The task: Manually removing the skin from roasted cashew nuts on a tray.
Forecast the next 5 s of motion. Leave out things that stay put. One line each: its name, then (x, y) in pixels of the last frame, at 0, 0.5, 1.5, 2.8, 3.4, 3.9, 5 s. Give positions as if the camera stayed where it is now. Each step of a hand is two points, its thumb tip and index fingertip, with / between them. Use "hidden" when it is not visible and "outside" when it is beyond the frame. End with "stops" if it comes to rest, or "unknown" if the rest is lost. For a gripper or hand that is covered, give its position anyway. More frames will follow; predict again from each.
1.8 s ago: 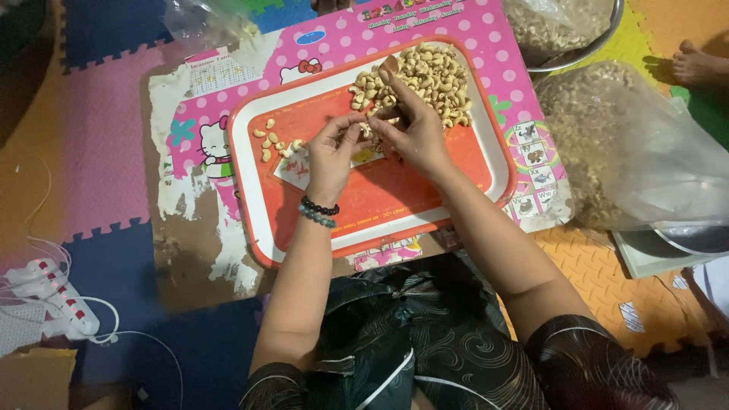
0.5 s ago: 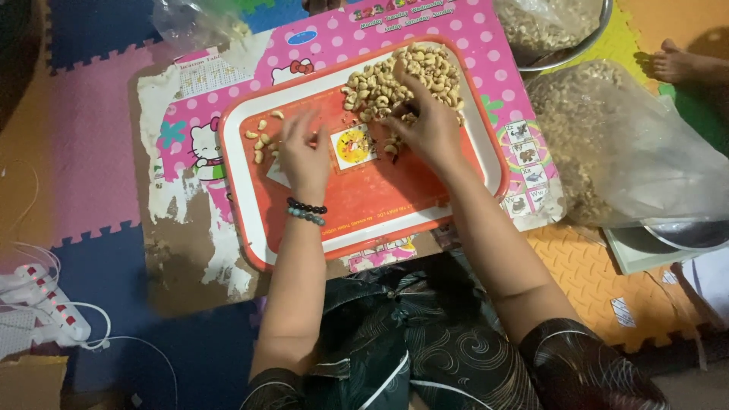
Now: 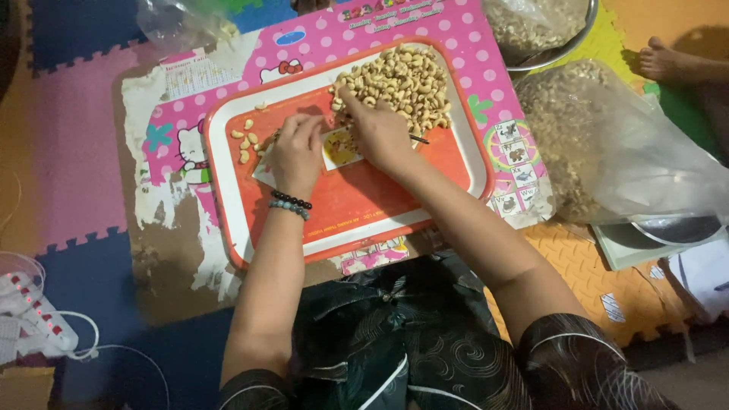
small dark-handled peeling knife: (390, 129) (382, 124) (375, 122) (383, 137) (382, 139) (372, 139) (365, 131)
left hand: (317, 126)/(321, 119) (325, 132)/(326, 121) (315, 125)/(318, 121) (332, 130)/(328, 124) stops
right hand: (357, 129)/(342, 90) (358, 122)/(344, 92) (357, 115)/(357, 87) (347, 132)/(338, 121) (347, 130)/(338, 123) (347, 130)/(337, 115) (352, 126)/(344, 113)

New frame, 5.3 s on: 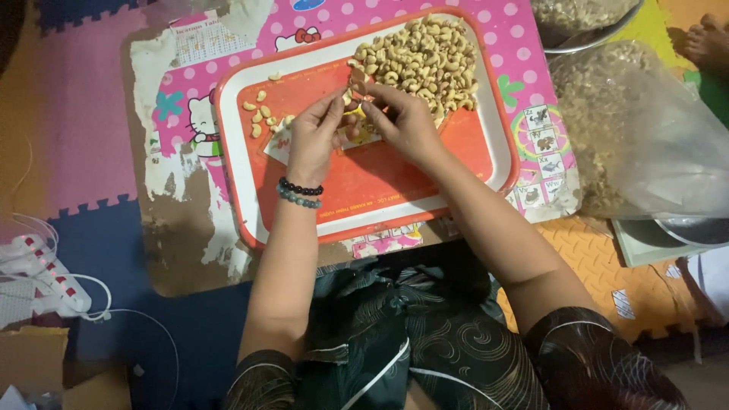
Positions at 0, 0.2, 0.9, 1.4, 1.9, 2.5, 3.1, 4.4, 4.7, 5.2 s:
small dark-handled peeling knife: (382, 109) (386, 114) (398, 121) (416, 97) (445, 108) (436, 105) (396, 111) (410, 121) (390, 113) (404, 121)
left hand: (340, 98)/(344, 93) (343, 98)/(348, 97) (343, 102)/(350, 103) (339, 106)/(345, 95) (318, 105)/(305, 83) (354, 118)/(356, 103) (356, 115)/(357, 110) (354, 111)/(353, 107) (353, 107)/(349, 97) (354, 110)/(353, 109)
right hand: (364, 107)/(359, 91) (366, 106)/(358, 85) (369, 107)/(361, 96) (396, 88)/(389, 67) (407, 97)/(409, 50) (403, 92)/(401, 51) (367, 110)/(361, 73) (374, 105)/(362, 99) (368, 105)/(362, 89) (368, 111)/(358, 97)

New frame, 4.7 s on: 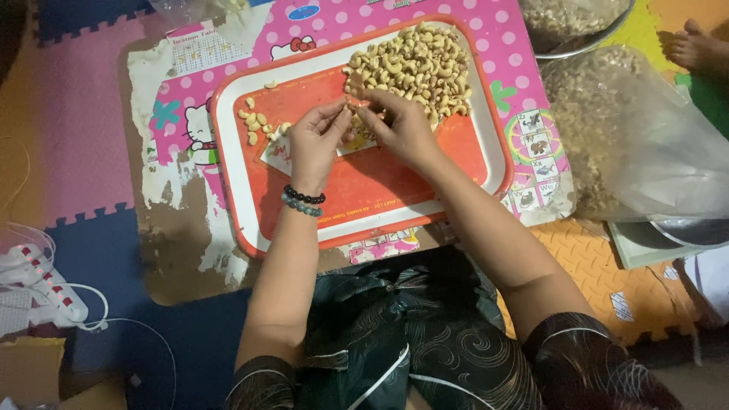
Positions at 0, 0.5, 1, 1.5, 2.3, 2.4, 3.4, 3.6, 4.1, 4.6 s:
small dark-handled peeling knife: (385, 116) (399, 124) (381, 117) (386, 113) (386, 122) (396, 126) (422, 115) (415, 117) (385, 108) (384, 119)
left hand: (347, 111)/(344, 100) (349, 114)/(348, 112) (350, 115)/(348, 108) (343, 109)/(345, 101) (346, 111)/(339, 99) (347, 113)/(341, 103) (301, 103)/(276, 83) (328, 107)/(324, 94) (352, 119)/(355, 101) (338, 109)/(341, 101)
right hand: (362, 109)/(356, 93) (362, 115)/(352, 102) (359, 111)/(357, 99) (359, 111)/(361, 92) (360, 117)/(354, 101) (362, 118)/(354, 103) (384, 102)/(375, 67) (375, 108)/(368, 76) (360, 114)/(368, 67) (362, 119)/(354, 102)

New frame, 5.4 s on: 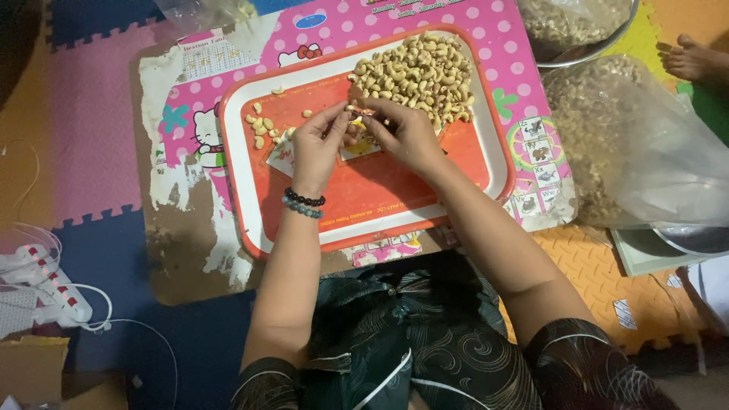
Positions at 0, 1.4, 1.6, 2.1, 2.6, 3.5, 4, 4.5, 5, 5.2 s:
left hand: (345, 114)/(344, 101) (351, 116)/(348, 104) (351, 117)/(349, 105) (349, 113)/(349, 104) (348, 116)/(349, 110) (351, 116)/(353, 115) (340, 113)/(341, 106) (346, 119)/(346, 110) (342, 114)/(349, 110) (345, 112)/(353, 112)

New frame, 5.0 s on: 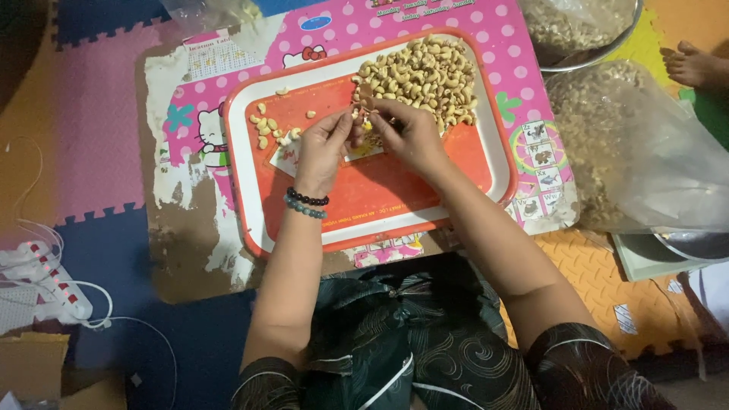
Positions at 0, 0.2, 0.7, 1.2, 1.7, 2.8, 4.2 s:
small dark-handled peeling knife: (392, 121) (389, 125) (395, 120) (391, 125) (406, 134) (398, 115) (389, 123)
cashew nut: hidden hidden hidden hidden hidden (370, 114) (355, 111)
left hand: (349, 115)/(355, 111) (351, 113)/(359, 113) (359, 118)/(354, 105) (358, 119)/(352, 106) (357, 119)/(352, 110) (365, 127)/(368, 114) (359, 119)/(352, 100)
right hand: (370, 117)/(365, 104) (365, 124)/(362, 110) (375, 112)/(371, 100) (369, 122)/(363, 109) (377, 124)/(364, 111) (385, 130)/(380, 79) (370, 122)/(368, 103)

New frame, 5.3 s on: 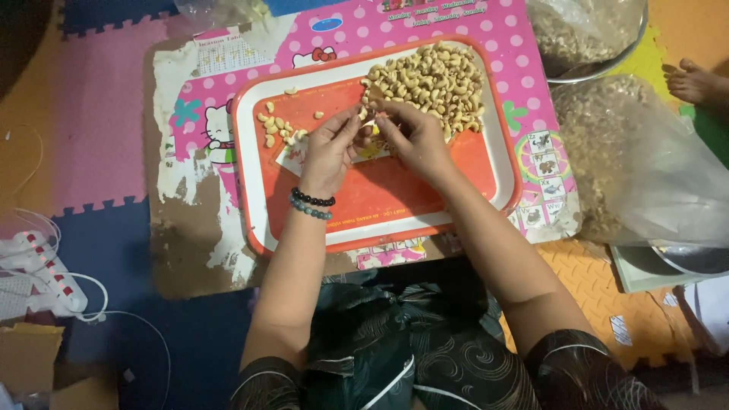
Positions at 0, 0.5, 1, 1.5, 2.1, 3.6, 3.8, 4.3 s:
small dark-handled peeling knife: (395, 124) (401, 121) (399, 126) (422, 116) (408, 117) (401, 128) (401, 128) (417, 139)
cashew nut: (362, 113) (362, 112) (361, 117) (288, 104) hidden hidden hidden hidden
cashew nut: hidden hidden hidden hidden (380, 122) (365, 111) (366, 112) (367, 118)
left hand: (358, 117)/(361, 110) (355, 117)/(360, 111) (354, 116)/(360, 111) (280, 107)/(285, 105) (382, 136)/(381, 117) (364, 121)/(362, 101) (364, 121)/(363, 102) (369, 123)/(370, 114)
right hand: (379, 121)/(377, 105) (382, 117)/(378, 105) (379, 120)/(374, 110) (404, 141)/(404, 86) (389, 125)/(396, 76) (379, 127)/(378, 104) (378, 128)/(375, 105) (382, 128)/(373, 122)

